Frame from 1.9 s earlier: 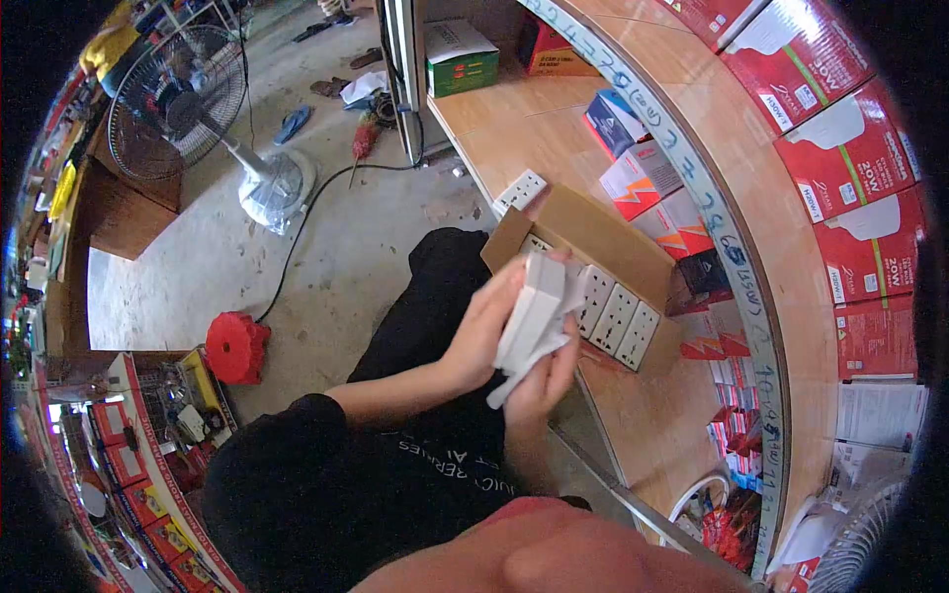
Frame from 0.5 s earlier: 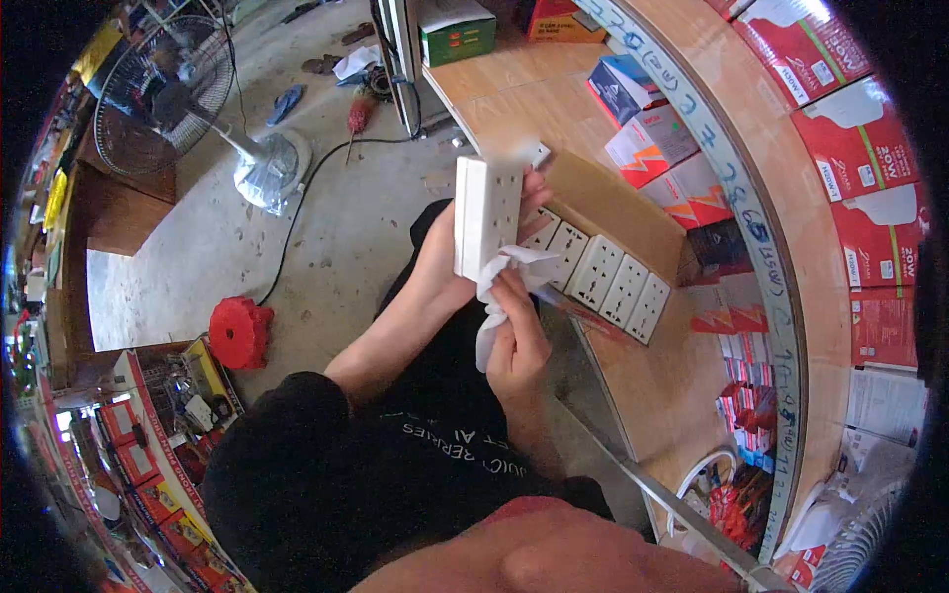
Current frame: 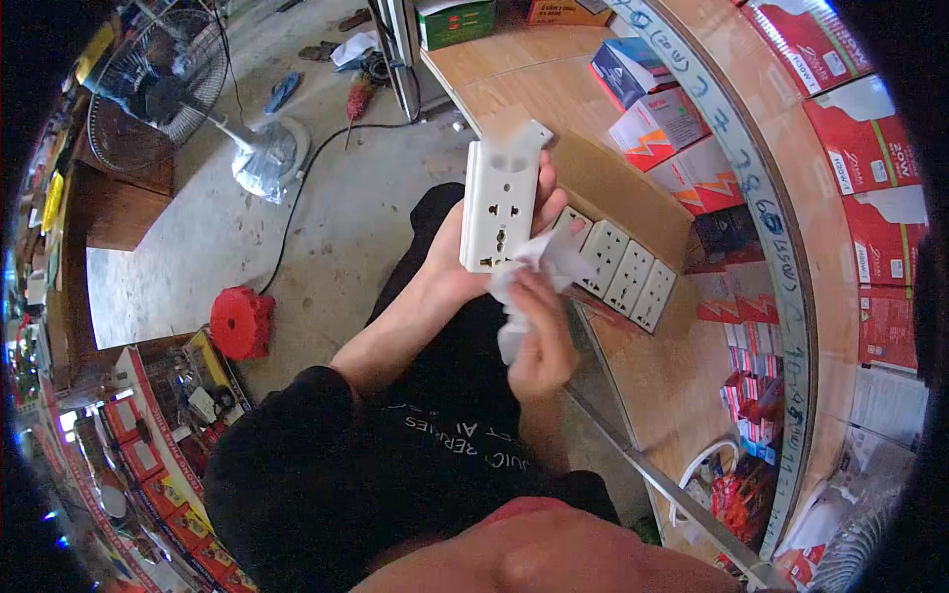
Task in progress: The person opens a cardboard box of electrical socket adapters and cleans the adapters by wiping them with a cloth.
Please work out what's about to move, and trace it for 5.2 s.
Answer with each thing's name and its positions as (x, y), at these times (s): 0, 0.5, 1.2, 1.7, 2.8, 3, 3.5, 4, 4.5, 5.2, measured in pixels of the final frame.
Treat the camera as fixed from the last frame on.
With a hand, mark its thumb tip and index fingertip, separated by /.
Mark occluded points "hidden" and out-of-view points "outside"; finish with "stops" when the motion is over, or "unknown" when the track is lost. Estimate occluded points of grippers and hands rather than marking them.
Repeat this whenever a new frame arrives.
white socket adapter: (500, 205) (504, 221) (482, 208) (492, 219) (519, 244) (498, 231) (539, 289) (501, 320) (495, 233) (522, 136)
white wiping cloth: (537, 274) (541, 272) (509, 284) (518, 287) (543, 272) (542, 269) (579, 282) (549, 282) (532, 282) (554, 424)
left hand: (494, 168)/(542, 156) (490, 181)/(544, 171) (466, 168)/(520, 153) (477, 179)/(528, 163) (511, 225)/(544, 215) (481, 182)/(529, 170) (543, 261)/(556, 245) (518, 313)/(536, 302) (475, 189)/(524, 181) (526, 100)/(514, 108)
right hand: (533, 315)/(516, 285) (530, 301)/(521, 270) (515, 327)/(496, 297) (520, 316)/(511, 285) (548, 296)/(548, 257) (516, 314)/(508, 277) (571, 291)/(577, 255) (561, 297)/(551, 271) (521, 324)/(511, 299) (588, 410)/(575, 408)

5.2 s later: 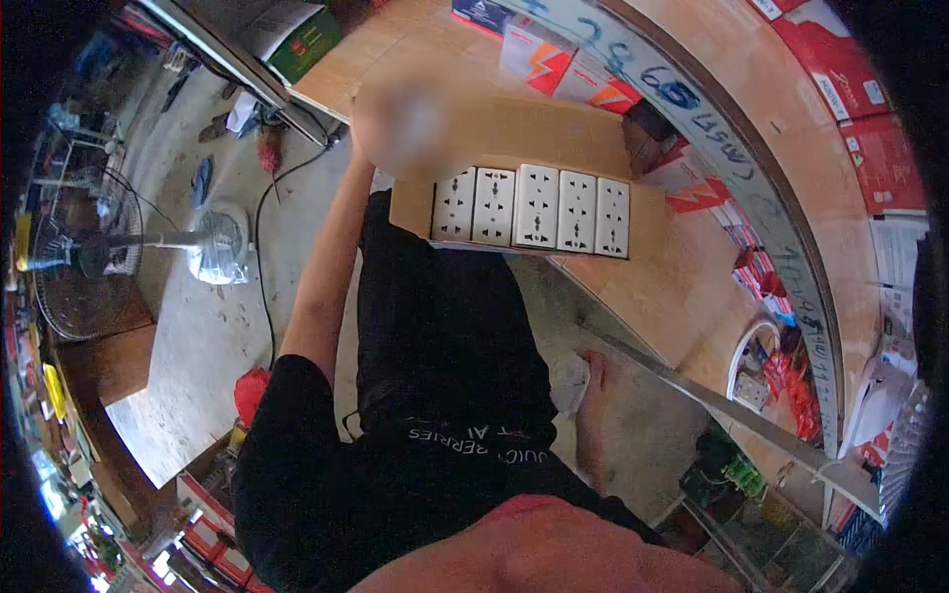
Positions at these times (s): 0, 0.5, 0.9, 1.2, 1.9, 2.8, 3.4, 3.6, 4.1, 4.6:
white socket adapter: (411, 119) hidden hidden hidden hidden hidden hidden hidden (443, 102) (443, 102)
white wiping cloth: (569, 382) hidden hidden hidden hidden hidden (622, 305) (600, 349) (562, 326) (522, 300)
open cardboard box of socket adapters: (526, 185) (526, 185) (526, 185) (526, 185) (527, 197) (524, 251) (522, 298) (483, 353) (465, 390) (510, 429)
left hand: (394, 84)/(391, 97) (395, 115)/(400, 101) (433, 178)/(420, 154) (434, 178)/(423, 152) (420, 180)/(406, 163) (430, 271)/(413, 257) (446, 386)/(433, 377) (431, 437)/(417, 426) (518, 482)/(504, 483) (570, 487)/(557, 484)
right hand: (597, 356)/(584, 358) (535, 345)/(527, 345) (521, 345)/(513, 348) (531, 357)/(530, 359) (566, 371)/(569, 371) (591, 383)/(596, 379) (634, 255)/(622, 243) (596, 307)/(587, 286) (456, 256)/(441, 252) (457, 327)/(465, 318)

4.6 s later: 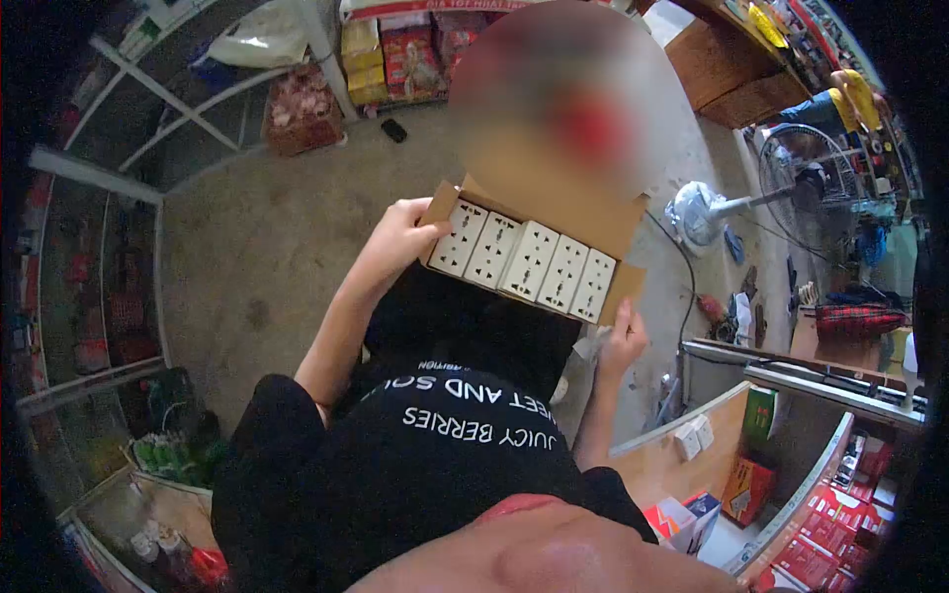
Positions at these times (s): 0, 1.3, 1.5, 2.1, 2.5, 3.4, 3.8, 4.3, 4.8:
white wiping cloth: (589, 350) (609, 370) (601, 342) (565, 257) (586, 264) (537, 246) (568, 228) (584, 237) (558, 232)
white socket adapter: (529, 261) (529, 261) (529, 261) (540, 261) (560, 265) (539, 252) (541, 261) (545, 259) (537, 248)
left hand: (449, 227)/(451, 222) (456, 214)/(451, 174) (471, 204)/(451, 142) (533, 268)/(534, 218) (545, 287)/(563, 241) (532, 217)/(557, 213) (534, 226)/(554, 224) (547, 219)/(570, 215) (532, 216)/(554, 217)
right hand: (630, 303)/(616, 310) (673, 371)/(644, 351) (662, 341)/(638, 320) (567, 271)/(583, 256) (582, 279)/(609, 258) (539, 273)/(558, 245) (564, 253)/(576, 220) (575, 261)/(594, 231) (541, 248)/(581, 215)

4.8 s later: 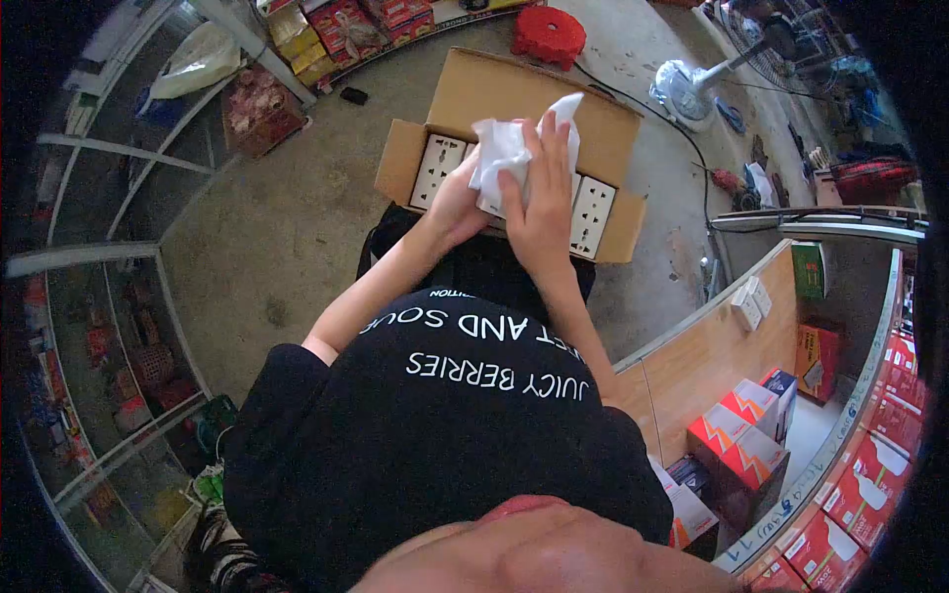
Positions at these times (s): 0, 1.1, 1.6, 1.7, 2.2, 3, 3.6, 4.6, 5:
white wiping cloth: (515, 151) (486, 182) (459, 196) (455, 208) (481, 167) (478, 222) (466, 216) (528, 161) (543, 171)
white socket adapter: (501, 175) (492, 154) (476, 159) (471, 158) (489, 181) (496, 176) (494, 178) (492, 201) (499, 215)
left hand: (486, 144)/(513, 137) (461, 125)/(512, 129) (464, 143)/(497, 135) (455, 140)/(494, 132) (482, 143)/(516, 132) (469, 122)/(529, 138) (470, 133)/(524, 151) (477, 134)/(533, 153) (509, 157)/(547, 176)
right hand: (503, 174)/(533, 125) (506, 215)/(504, 167) (477, 216)/(495, 160) (474, 225)/(481, 173) (511, 181)/(517, 156) (498, 218)/(502, 205) (498, 229)/(482, 199) (533, 199)/(551, 167) (541, 187)/(560, 151)

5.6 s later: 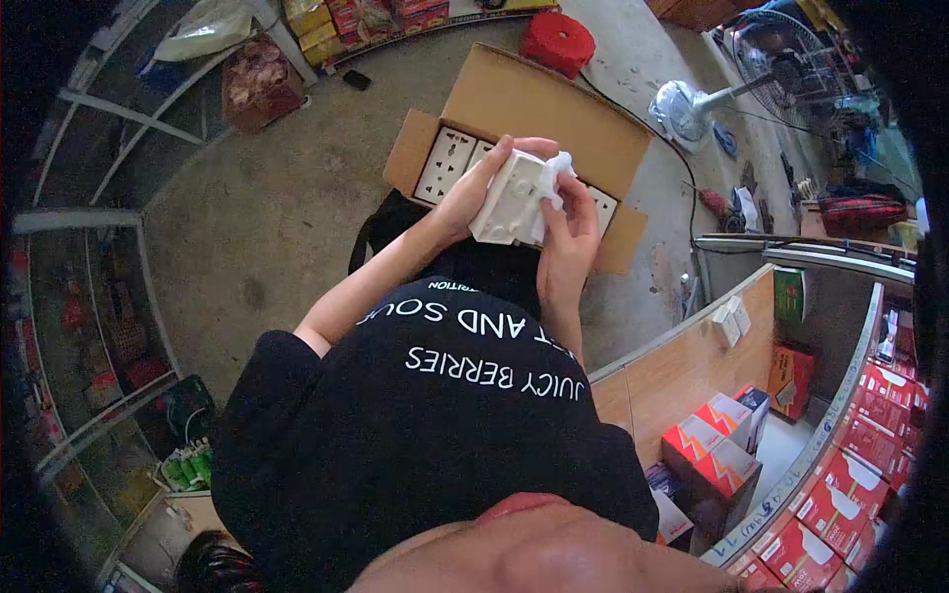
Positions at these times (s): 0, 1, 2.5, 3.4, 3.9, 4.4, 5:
white wiping cloth: (555, 178) (484, 230) (499, 136) (551, 166) (513, 191) (559, 194) (553, 203)
white socket adapter: (513, 199) (500, 174) (508, 165) (501, 189) (497, 204) (499, 199) (494, 197)
left hand: (504, 134)/(555, 150) (475, 116)/(526, 133) (488, 149)/(517, 136) (544, 187)/(551, 148) (503, 135)/(542, 142) (511, 149)/(522, 150) (503, 142)/(524, 146)
right hand: (550, 201)/(559, 179) (495, 247)/(489, 238) (489, 171)/(512, 118) (543, 186)/(578, 144) (516, 228)/(518, 194) (607, 200)/(596, 183) (678, 230)/(680, 219)

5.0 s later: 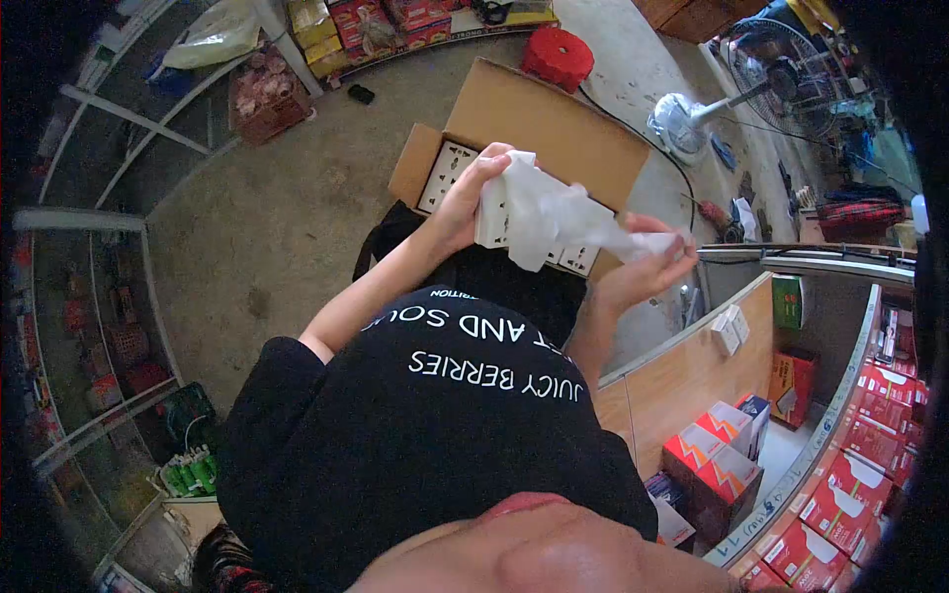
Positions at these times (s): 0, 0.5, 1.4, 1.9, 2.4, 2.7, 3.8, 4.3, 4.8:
white wiping cloth: (552, 213) (507, 216) (513, 159) (512, 194) (509, 189) (516, 192) (484, 158) (503, 184) (491, 213)
white socket adapter: (495, 208) hidden hidden (486, 182) (488, 188) (487, 193) hidden hidden (515, 179)
left hand: (503, 155)/(524, 159) (497, 157)/(515, 157) (516, 183)/(516, 144) (450, 134)/(487, 116) (460, 129)/(514, 127) (466, 133)/(513, 139) (500, 173)/(523, 158) (491, 146)/(538, 147) (480, 132)/(540, 134)
right hand: (672, 237)/(674, 227) (585, 173)/(585, 163) (489, 180)/(532, 139) (495, 238)/(499, 194) (498, 223)/(520, 177) (500, 229)/(518, 182) (483, 212)/(487, 154) (498, 231)/(500, 179) (496, 252)/(488, 211)

